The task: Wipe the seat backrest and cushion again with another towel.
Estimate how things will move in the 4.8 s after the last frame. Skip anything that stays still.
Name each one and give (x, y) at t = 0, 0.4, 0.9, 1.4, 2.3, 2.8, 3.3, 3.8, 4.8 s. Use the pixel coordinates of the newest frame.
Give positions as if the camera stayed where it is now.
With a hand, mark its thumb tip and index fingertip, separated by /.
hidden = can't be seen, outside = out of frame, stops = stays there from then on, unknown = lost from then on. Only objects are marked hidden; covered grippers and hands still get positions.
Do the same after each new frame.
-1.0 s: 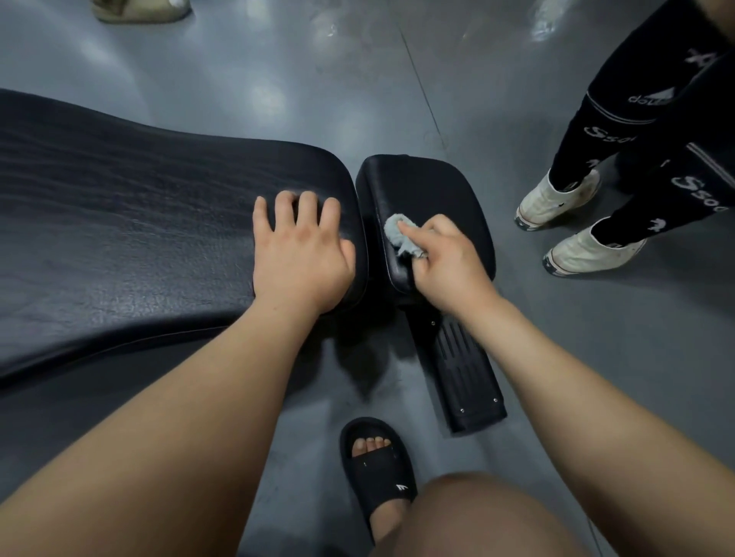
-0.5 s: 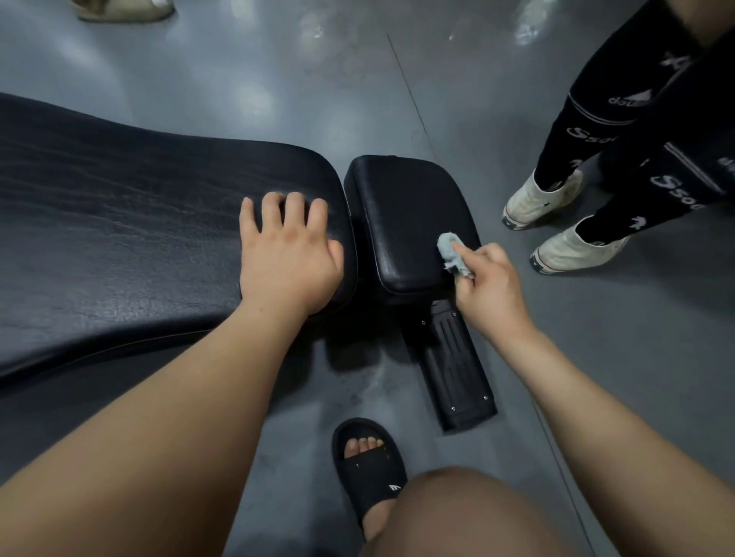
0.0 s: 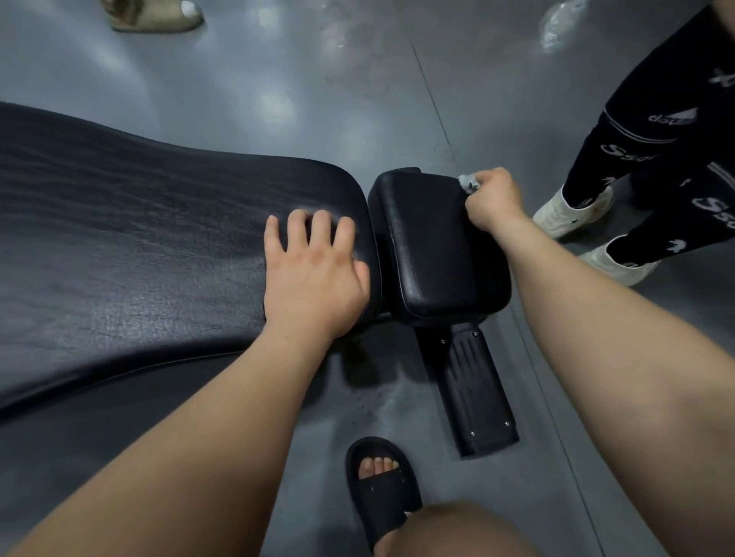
small pale green towel: (469, 184) (390, 183) (398, 199) (421, 215) (473, 211) (415, 279) (137, 250) (96, 302) hidden
left hand: (351, 259)/(337, 232) (350, 261)/(336, 235) (351, 261)/(337, 234) (350, 261)/(336, 232) (348, 260)/(335, 235) (323, 279)/(322, 250) (7, 328)/outside outside unknown
right hand: (481, 200)/(465, 200) (417, 191)/(385, 176) (426, 218)/(398, 191) (448, 237)/(424, 209) (481, 219)/(466, 204) (434, 292)/(408, 271) (163, 264)/(155, 252) (113, 308)/(109, 305) unknown

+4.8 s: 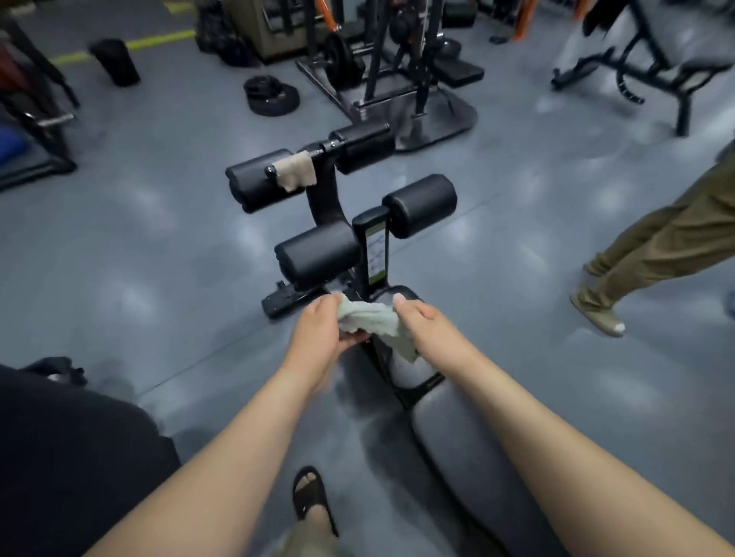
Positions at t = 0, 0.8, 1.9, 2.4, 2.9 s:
small pale green towel: (373, 322) (298, 135) (348, 111) (361, 105) (372, 136)
left hand: (340, 301)/(355, 311) (279, 97)/(286, 114) (327, 79)/(332, 95) (339, 85)/(345, 78) (285, 109)/(290, 110)
right hand: (394, 296)/(388, 331) (315, 107)/(291, 135) (349, 113)/(345, 120) (376, 124)/(374, 116) (381, 145)/(386, 138)

